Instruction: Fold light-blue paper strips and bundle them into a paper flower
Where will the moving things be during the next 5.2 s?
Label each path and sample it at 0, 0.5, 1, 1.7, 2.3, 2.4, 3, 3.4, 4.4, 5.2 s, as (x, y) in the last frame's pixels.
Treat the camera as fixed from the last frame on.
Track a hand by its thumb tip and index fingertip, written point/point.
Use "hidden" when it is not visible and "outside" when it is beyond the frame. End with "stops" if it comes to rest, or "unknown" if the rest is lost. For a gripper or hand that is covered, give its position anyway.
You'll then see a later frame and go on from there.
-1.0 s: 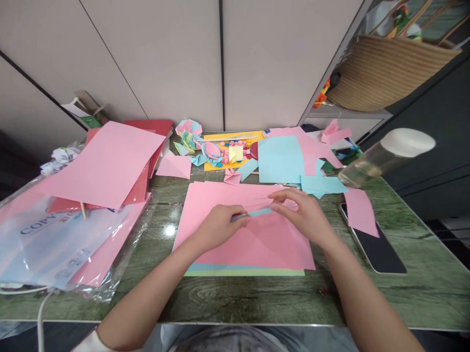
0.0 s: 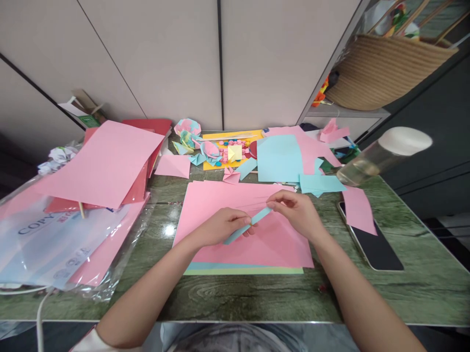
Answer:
pleated light-blue paper strip bundle: (250, 224) (241, 239) (232, 217) (229, 211) (228, 217) (231, 219) (235, 222) stops
thin wooden stick: hidden hidden hidden hidden (271, 167) (271, 177) (269, 195) (269, 195) (252, 206) (253, 205)
left hand: (250, 219)/(255, 233) (258, 229)/(262, 236) (243, 207)/(245, 203) (236, 203)/(231, 201) (237, 204)/(235, 200) (241, 207)/(239, 204) (248, 212)/(241, 211) (250, 216)/(239, 213) (243, 207)/(243, 203) (244, 208)/(244, 205)
right hand: (269, 203)/(269, 206) (259, 218)/(258, 216) (257, 174)/(257, 174) (257, 165)/(257, 163) (266, 180)/(263, 182) (261, 187)/(257, 191) (254, 206)/(257, 209) (251, 207)/(257, 210) (260, 212)/(248, 198) (263, 212)/(245, 195)

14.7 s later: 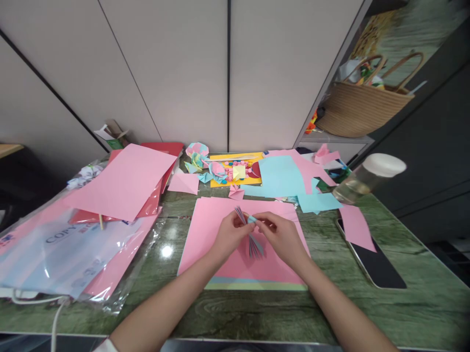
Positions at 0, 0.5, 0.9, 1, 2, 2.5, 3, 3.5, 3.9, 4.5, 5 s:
pleated light-blue paper strip bundle: (249, 231) (251, 228) (251, 225) (252, 224) (247, 226) (247, 223) (246, 225) (248, 224) (246, 221) (254, 232) (255, 232)
thin wooden stick: (264, 223) (265, 221) (266, 219) (266, 219) (261, 222) (262, 224) (262, 223) (262, 222) (262, 219) (269, 213) (269, 212)
left hand: (256, 225)/(251, 220) (255, 225)/(253, 218) (254, 222)/(253, 216) (253, 221)/(251, 215) (251, 218)/(251, 216) (251, 219)/(249, 213) (250, 218)/(247, 214) (250, 220)/(248, 212) (246, 217)/(246, 212) (256, 232)/(257, 224) (256, 228)/(257, 223)
right hand: (261, 223)/(253, 220) (262, 221)/(255, 216) (263, 218)/(256, 215) (263, 217)/(257, 214) (258, 224)/(252, 216) (260, 223)/(253, 220) (257, 225)/(251, 221) (258, 222)/(253, 219) (262, 220)/(254, 216) (260, 227)/(259, 230) (260, 225)/(261, 222)

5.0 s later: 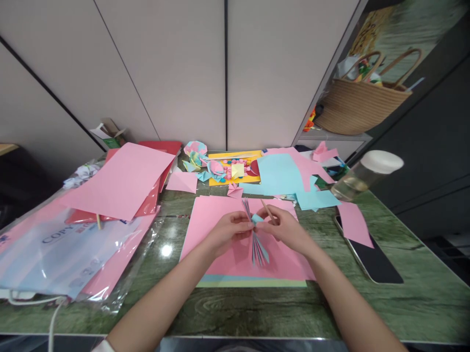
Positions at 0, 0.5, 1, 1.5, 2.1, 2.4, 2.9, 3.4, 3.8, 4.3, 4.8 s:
pleated light-blue paper strip bundle: (253, 230) (253, 228) (254, 228) (252, 225) (248, 236) (250, 236) (245, 237) (246, 237) (246, 232) stops
left hand: (254, 225)/(255, 220) (254, 225)/(255, 219) (253, 221)/(255, 221) (248, 216)/(251, 213) (256, 226)/(252, 223) (257, 228)/(251, 224) (255, 225)/(255, 222) (255, 222)/(250, 222) (249, 215)/(240, 217) stops
right hand: (258, 223)/(259, 220) (258, 223)/(259, 223) (257, 223)/(261, 226) (256, 223)/(260, 225) (267, 213)/(260, 213) (258, 216)/(259, 220) (255, 218)/(255, 220) (257, 217)/(258, 221) (254, 228)/(253, 225) stops

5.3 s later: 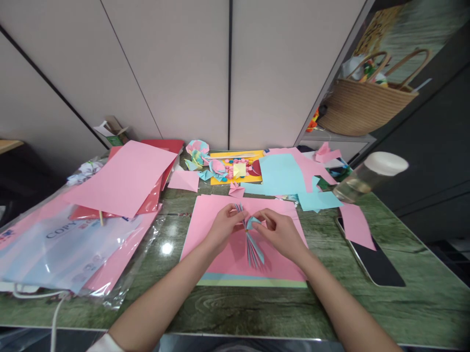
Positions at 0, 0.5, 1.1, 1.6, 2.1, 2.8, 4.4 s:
thin wooden stick: hidden (268, 214) (279, 208) (271, 224) (271, 235) (262, 224) hidden
left hand: (248, 211)/(243, 214) (250, 212)/(251, 220) (260, 227)/(261, 228) (256, 229)/(258, 235) (256, 229)/(260, 236) (249, 218)/(250, 225) (252, 216)/(252, 228)
right hand: (256, 224)/(254, 219) (260, 231)/(255, 226) (263, 213)/(267, 216) (266, 220)/(261, 219) (265, 226)/(257, 226) (259, 223)/(260, 225) (259, 221)/(252, 220)

